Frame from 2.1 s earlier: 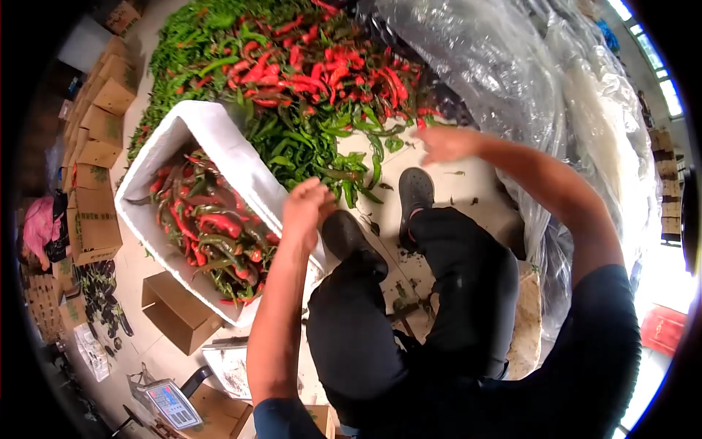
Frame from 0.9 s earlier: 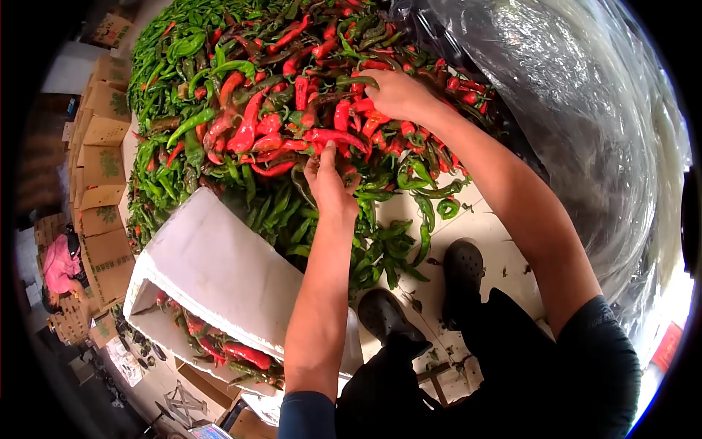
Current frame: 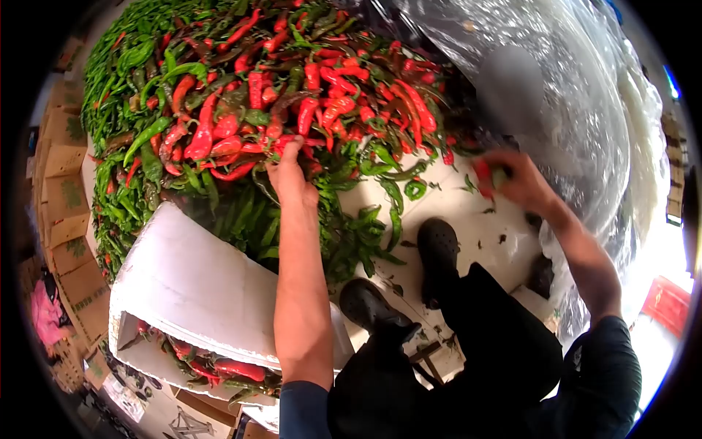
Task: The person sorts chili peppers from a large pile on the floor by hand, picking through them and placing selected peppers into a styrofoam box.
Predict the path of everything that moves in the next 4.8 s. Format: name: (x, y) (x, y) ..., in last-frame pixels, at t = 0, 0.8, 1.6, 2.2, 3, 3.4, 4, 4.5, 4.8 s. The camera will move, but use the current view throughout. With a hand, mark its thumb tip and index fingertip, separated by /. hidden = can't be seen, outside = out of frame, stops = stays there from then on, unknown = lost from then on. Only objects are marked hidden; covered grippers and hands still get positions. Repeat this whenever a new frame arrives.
bunch of red and green chili peppers: (298, 148) (303, 148) (301, 139) (307, 144) (262, 376) (181, 404) (189, 393) (196, 376) (211, 370)
small green chili pepper: hidden hidden hidden hidden (263, 384) (221, 391) (184, 393) (158, 376) (214, 358)
left hand: (298, 137)/(286, 139) (307, 141)/(293, 133) (297, 137)/(287, 141) (293, 165)/(299, 146) (277, 382)/(251, 344) (202, 419)/(179, 402) (195, 404)/(180, 390) (203, 395)/(191, 387) (210, 407)/(201, 397)
right hand: (482, 180)/(480, 167) (470, 195)/(450, 162) (284, 102)/(296, 87) (310, 169)/(317, 124) (295, 434)/(276, 436) (193, 430)/(176, 407) (174, 387)/(175, 378) (155, 384)/(143, 361) (221, 366)/(200, 347)

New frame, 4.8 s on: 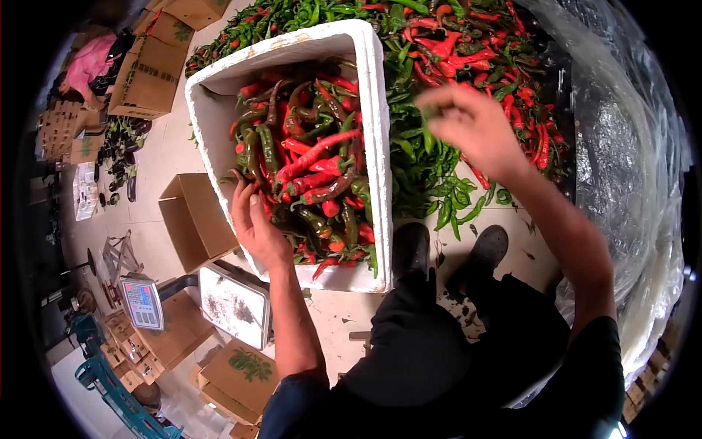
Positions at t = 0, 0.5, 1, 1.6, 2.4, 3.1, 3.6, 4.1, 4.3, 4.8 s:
handful of red and green chili peppers: hidden (480, 173) (483, 176) (485, 171) (499, 163) (527, 166) (543, 177) (540, 182) (521, 208) (292, 190)
long orange-red chili pepper: hidden hidden hidden hidden hidden hidden (544, 169) (519, 161) (491, 177) (258, 289)
left hand: (250, 198)/(249, 183) (383, 239)/(380, 224) (420, 225)/(421, 217) (447, 226)/(449, 221) (449, 222)/(449, 219) (439, 223)/(440, 221) (444, 231)/(446, 226) (442, 244)/(445, 233) (448, 237)/(431, 193) (279, 327)/(266, 308)
right hand: (434, 125)/(419, 105) (488, 206)/(492, 205) (487, 184)/(487, 175) (484, 179)/(485, 170) (508, 166)/(501, 156) (526, 171)/(528, 155) (534, 179)/(527, 172) (526, 180)/(496, 169) (502, 205)/(464, 196) (244, 200)/(266, 180)

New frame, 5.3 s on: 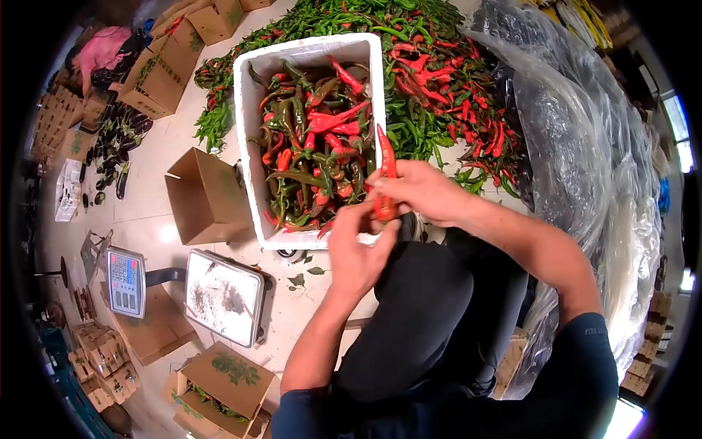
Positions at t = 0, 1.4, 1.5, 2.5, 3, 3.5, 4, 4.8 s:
left hand: (391, 225)/(374, 204) (339, 376)/(343, 374) (335, 369)/(341, 362) (324, 289)/(331, 291) (310, 348)/(316, 347) (304, 362)/(309, 361) (305, 372)/(309, 372) (347, 387)/(347, 380)
right hand: (375, 179)/(372, 188) (606, 366)/(628, 329) unknown

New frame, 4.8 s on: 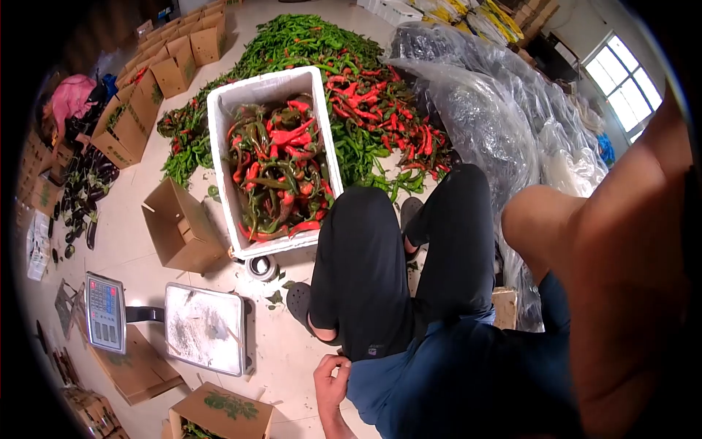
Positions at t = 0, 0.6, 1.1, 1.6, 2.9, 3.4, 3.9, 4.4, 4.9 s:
slender red chili pepper: hidden hidden hidden hidden (430, 140) (430, 140) (438, 138) (476, 161) hidden
left hand: (349, 366)/(347, 360) (344, 369)/(340, 362) (339, 365)/(341, 368) (340, 355)/(341, 350) (367, 300)/(365, 303) (350, 180)/(346, 192) (421, 167)/(419, 173) (422, 181)/(421, 186) (411, 152)/(403, 155)

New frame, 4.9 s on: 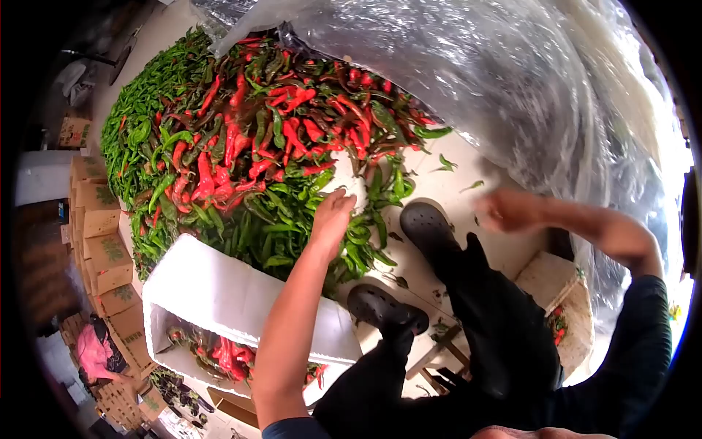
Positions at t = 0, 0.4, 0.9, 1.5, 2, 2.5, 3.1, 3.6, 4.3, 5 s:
bunch of red and dark green chili peppers: hidden (353, 125) (351, 127) (365, 135) (369, 138) (373, 150) (315, 105) (174, 373) (217, 344) hidden
left hand: (353, 196)/(346, 192) (320, 138)/(337, 153) (308, 138)/(336, 131) (361, 143)/(350, 149) (352, 127)/(367, 133) (405, 158)/(388, 151) (358, 153)/(304, 114) (195, 415)/(172, 391) (199, 390)/(192, 382) (388, 286)/(386, 278)
right hand: (487, 227)/(475, 209) (349, 96)/(356, 73) (344, 116)/(367, 82) (380, 137)/(375, 107) (359, 115)/(367, 98) (379, 147)/(371, 121) (337, 120)/(337, 70) (168, 397)/(158, 374) (363, 234)/(365, 228) (401, 174)/(393, 168)

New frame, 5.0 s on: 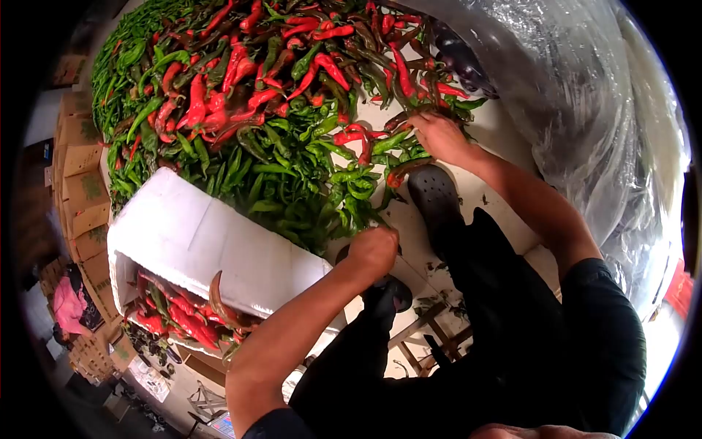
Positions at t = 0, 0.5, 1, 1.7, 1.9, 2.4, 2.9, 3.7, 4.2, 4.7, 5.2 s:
light green chili pepper: (393, 142) (393, 142) (480, 167) hidden hidden hidden hidden hidden hidden hidden hidden
handful of red chili peppers: (356, 138) (356, 138) (357, 136) (347, 125) (347, 127) (385, 120) (396, 169) (396, 154) (340, 177) (111, 340) (133, 308)
handful of green and reddish chili peppers: hidden hidden hidden hidden hidden (422, 108) (413, 118) (416, 107) (390, 119) (85, 337) hidden
left hand: (388, 252)/(386, 243) (408, 178)/(405, 166) (368, 146)/(353, 145) (347, 138)/(346, 130) (352, 147)/(344, 138) (390, 102)/(386, 99) (390, 153)/(395, 151) (390, 144)/(398, 131) (351, 173)/(336, 152) (88, 345)/(95, 328) (129, 334)/(119, 324)
right hand: (423, 132)/(415, 124) (404, 121)/(394, 119) (500, 173)/(493, 168) (450, 141)/(450, 135) (460, 140)/(460, 134) (463, 123)/(457, 109) (408, 113)/(409, 110) (417, 120)/(408, 113) (387, 146)/(372, 131) (111, 359)/(120, 350) (240, 125)/(243, 97)

